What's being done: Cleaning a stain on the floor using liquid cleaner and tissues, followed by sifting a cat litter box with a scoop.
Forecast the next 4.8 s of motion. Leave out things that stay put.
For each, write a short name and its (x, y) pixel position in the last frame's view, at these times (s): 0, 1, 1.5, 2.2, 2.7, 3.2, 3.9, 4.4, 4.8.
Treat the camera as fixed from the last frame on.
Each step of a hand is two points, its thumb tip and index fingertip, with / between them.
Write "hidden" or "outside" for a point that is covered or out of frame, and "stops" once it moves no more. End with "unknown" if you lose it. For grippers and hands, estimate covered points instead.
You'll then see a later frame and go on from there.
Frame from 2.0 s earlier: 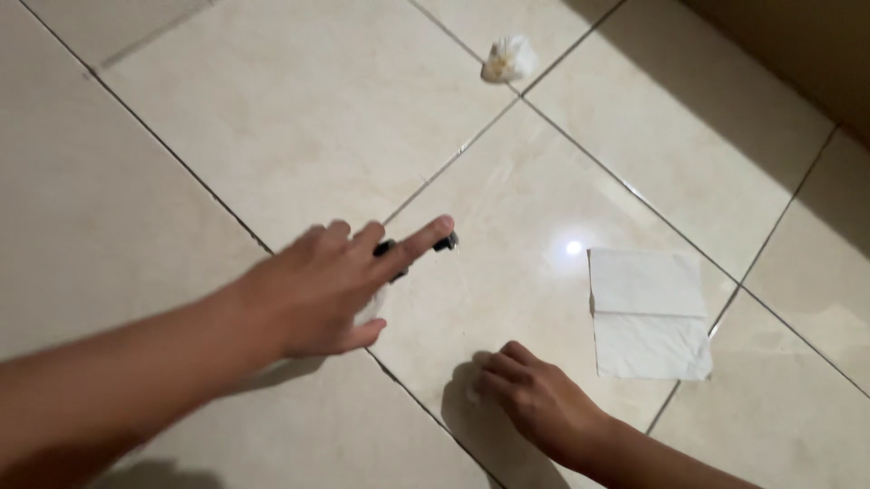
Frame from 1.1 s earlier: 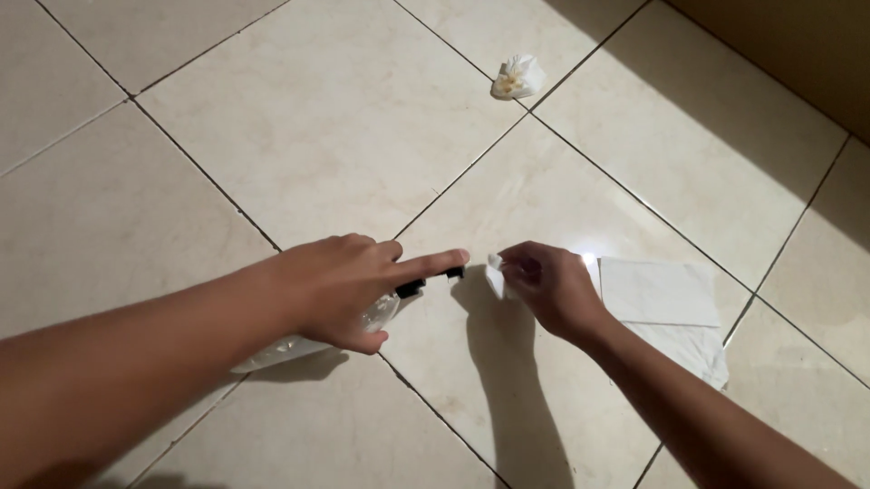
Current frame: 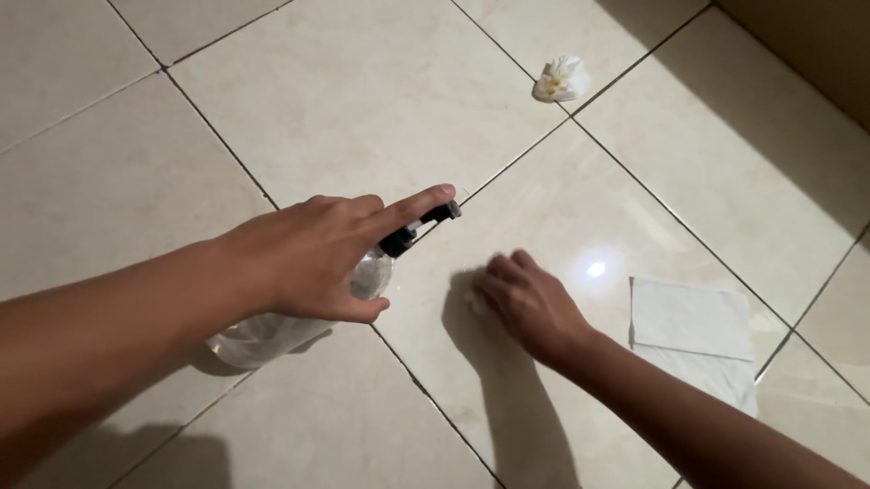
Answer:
small crumpled white tissue: (477, 297) (462, 277) (463, 272) (466, 262) (484, 303) (473, 278) (468, 281) (517, 307) (505, 325)
left hand: (379, 309)/(452, 185) (373, 307)/(450, 185) (368, 304)/(450, 188) (377, 307)/(456, 184) (372, 300)/(447, 177) (377, 300)/(445, 167) (381, 307)/(451, 171) (378, 319)/(470, 203) (377, 324)/(479, 220)
right hand: (482, 299)/(475, 286) (477, 279)/(468, 268) (473, 274)/(467, 264) (471, 263)/(473, 261) (494, 307)/(483, 298) (477, 281)/(473, 279) (471, 274)/(468, 274) (494, 357)/(487, 348) (517, 330)/(507, 309)

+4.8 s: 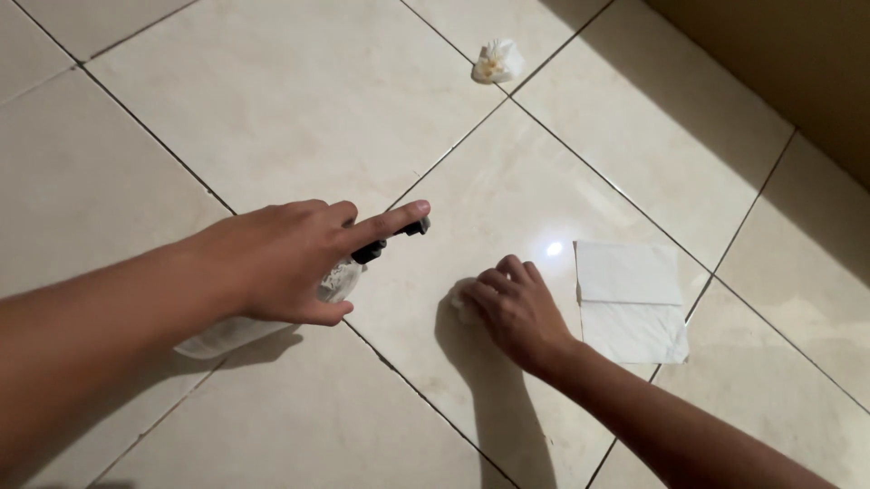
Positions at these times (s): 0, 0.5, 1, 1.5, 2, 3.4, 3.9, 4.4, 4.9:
clear pump bottle with black nozzle: (277, 302) (275, 296) (276, 304) (280, 303) (277, 307) (286, 311) (286, 310) (295, 315) (304, 313)
small crumpled white tissue: (466, 303) (482, 357) (466, 340) (481, 358) (463, 334) (461, 323) (475, 353) (486, 376) (499, 386)
left hand: (338, 309)/(429, 201) (337, 300)/(421, 194) (334, 304)/(426, 210) (343, 308)/(421, 194) (340, 307)/(426, 201) (346, 320)/(439, 222) (341, 319)/(441, 244) (349, 326)/(455, 236) (362, 325)/(462, 230)
right hand: (477, 306)/(467, 288) (494, 379)/(474, 356) (473, 347)/(458, 329) (488, 361)/(475, 339) (470, 339)/(461, 323) (475, 327)/(462, 313) (490, 358)/(475, 339) (498, 379)/(479, 358) (515, 391)/(492, 371)

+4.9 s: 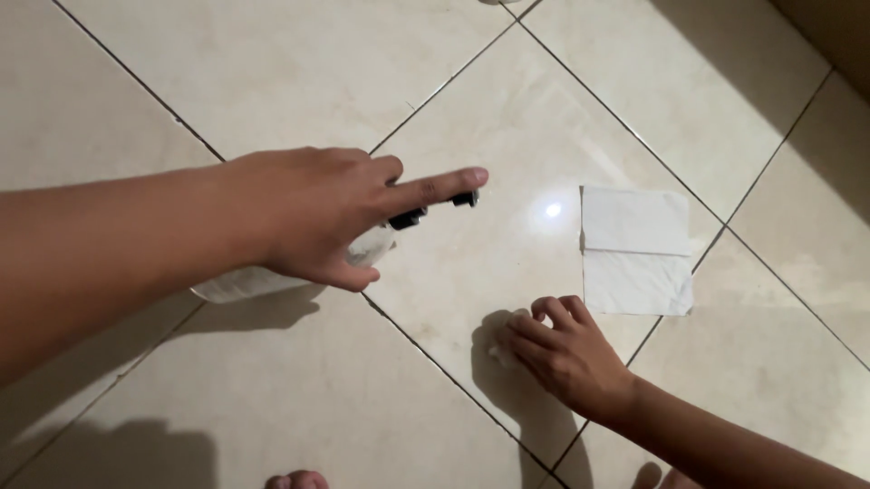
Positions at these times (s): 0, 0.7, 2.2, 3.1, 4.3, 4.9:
clear pump bottle with black nozzle: (302, 259) (311, 257) (322, 285) (337, 299) (323, 314) (296, 285)
small crumpled white tissue: (504, 349) (511, 348) (565, 407) (538, 356) (550, 269) (408, 330)
left hand: (366, 277)/(482, 177) (370, 279)/(492, 185) (387, 303)/(512, 201) (404, 322)/(531, 218) (394, 330)/(517, 221) (377, 295)/(485, 160)
right hand: (521, 355)/(499, 334) (521, 353)/(505, 325) (547, 389)/(536, 371) (517, 349)/(513, 339) (517, 270)/(516, 265) (415, 297)/(416, 293)

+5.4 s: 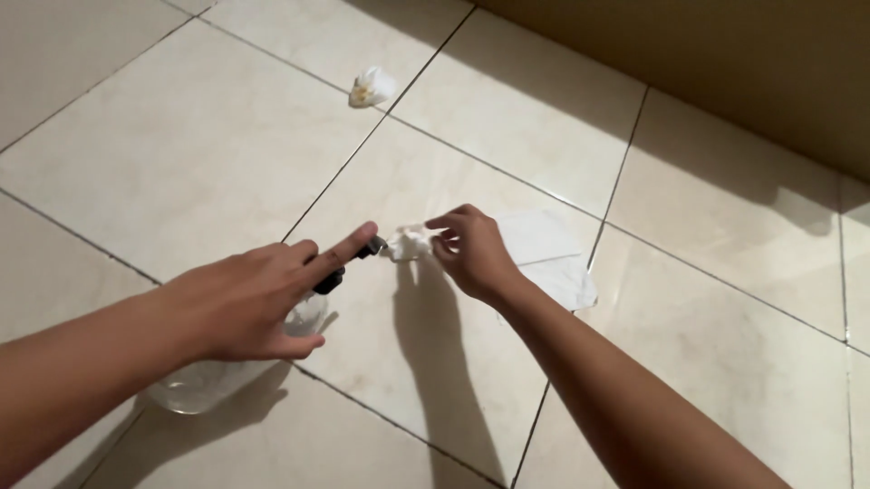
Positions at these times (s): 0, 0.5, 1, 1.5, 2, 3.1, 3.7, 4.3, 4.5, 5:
clear pump bottle with black nozzle: (245, 348) (324, 357) (397, 384) (392, 374) (341, 361) (336, 363) (330, 363) stops
small crumpled white tissue: (409, 244) (437, 226) stops
white tissue sheet: (546, 258) (550, 294) (605, 317) (586, 310) (526, 361) (497, 357) (510, 367) (488, 354) (490, 361) (510, 348)
left hand: (314, 341)/(372, 221) (389, 360)/(460, 254) (433, 400)/(527, 356) (430, 396)/(538, 343) (383, 381)/(481, 311) (381, 383)/(475, 303) (385, 378)/(470, 298) (384, 380)/(471, 299) (379, 378)/(469, 299) (387, 380)/(474, 297)
right hand: (435, 242)/(430, 230) (545, 287)/(542, 283) (596, 295)/(597, 290) (579, 304)/(583, 293) (511, 397)/(500, 382) (507, 390)/(494, 375) (523, 404)/(509, 386) (485, 366)/(485, 357) (492, 366)/(483, 355) (503, 364)/(502, 362)

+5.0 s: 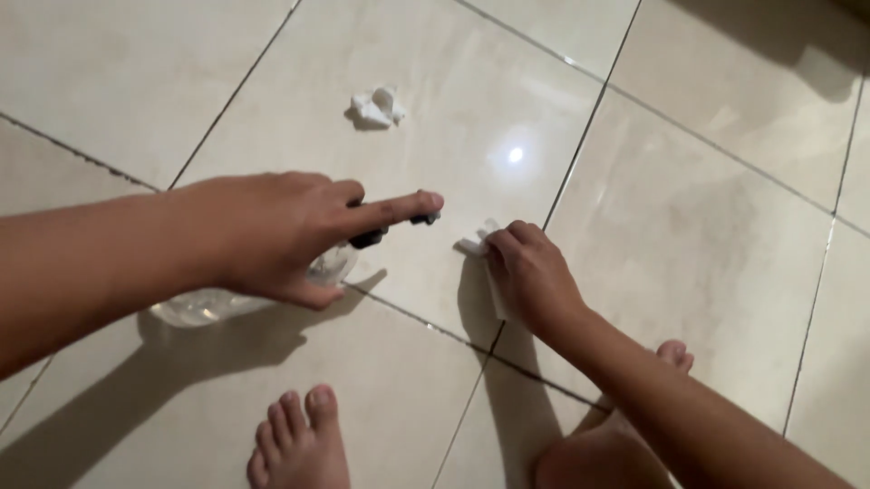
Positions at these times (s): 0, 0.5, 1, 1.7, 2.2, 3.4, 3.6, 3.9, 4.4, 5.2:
clear pump bottle with black nozzle: (258, 280) (265, 281) (269, 276) (270, 276) (268, 273) (267, 273) (261, 272) (265, 272) (265, 269) (223, 267)
white tissue sheet: (487, 258) (494, 254) (495, 272) (549, 282) (535, 296) (486, 288) (512, 309) (510, 271) (562, 299) (484, 223)
left hand: (338, 296)/(443, 197) (332, 296)/(447, 213) (336, 294)/(443, 209) (334, 293)/(441, 211) (331, 292)/(447, 211) (337, 291)/(440, 204) (333, 289)/(438, 202) (336, 288)/(440, 196) (334, 283)/(441, 192) (316, 279)/(408, 155)
right hand: (482, 273)/(482, 272) (495, 280)/(492, 276) (490, 286)/(495, 280) (544, 263)/(542, 255) (526, 293)/(531, 288) (478, 315)/(461, 283) (508, 348)/(487, 309) (456, 327)/(478, 271) (518, 345)/(540, 286) (431, 275)/(454, 221)

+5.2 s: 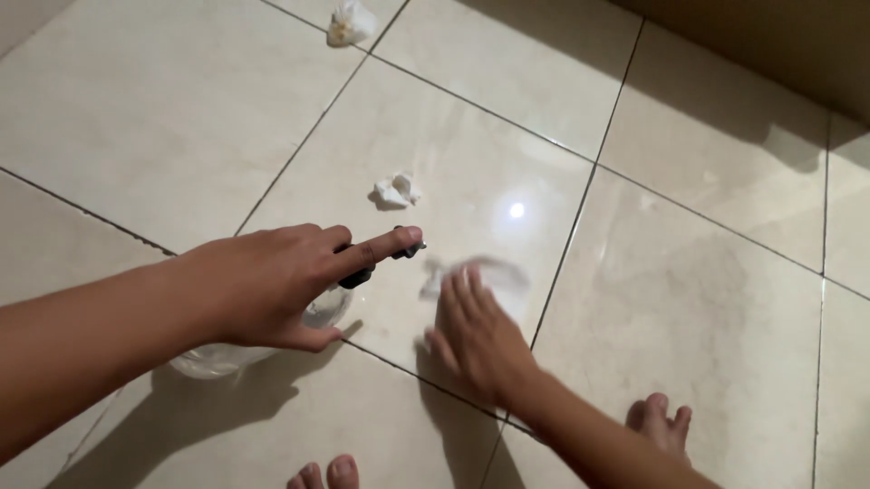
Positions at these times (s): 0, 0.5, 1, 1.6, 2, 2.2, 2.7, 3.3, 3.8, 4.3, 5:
clear pump bottle with black nozzle: (261, 327) (236, 321) (298, 314) (353, 296) (355, 302) (355, 303) (367, 303) (373, 299) (367, 303) (362, 306) (312, 292)
white tissue sheet: (481, 285) (501, 299) (546, 272) (546, 291) (558, 270) (547, 281) (534, 283) (531, 259) (524, 297) (525, 271) (515, 274)
left hand: (338, 338)/(420, 230) (311, 328)/(395, 213) (369, 319)/(456, 219) (418, 305)/(517, 194) (420, 311)/(508, 212) (421, 310)/(512, 212) (426, 310)/(522, 217) (429, 304)/(524, 212) (420, 310)/(519, 213) (419, 314)/(518, 218) (377, 299)/(465, 181)
right hand: (434, 335)/(454, 284) (451, 337)/(479, 283) (491, 314)/(520, 261) (489, 327)/(522, 278) (502, 300)/(536, 254) (498, 314)/(532, 262) (558, 317)/(524, 278) (544, 259)/(542, 255) (544, 286)/(538, 277) (540, 280)/(541, 274) (529, 276)/(525, 271)

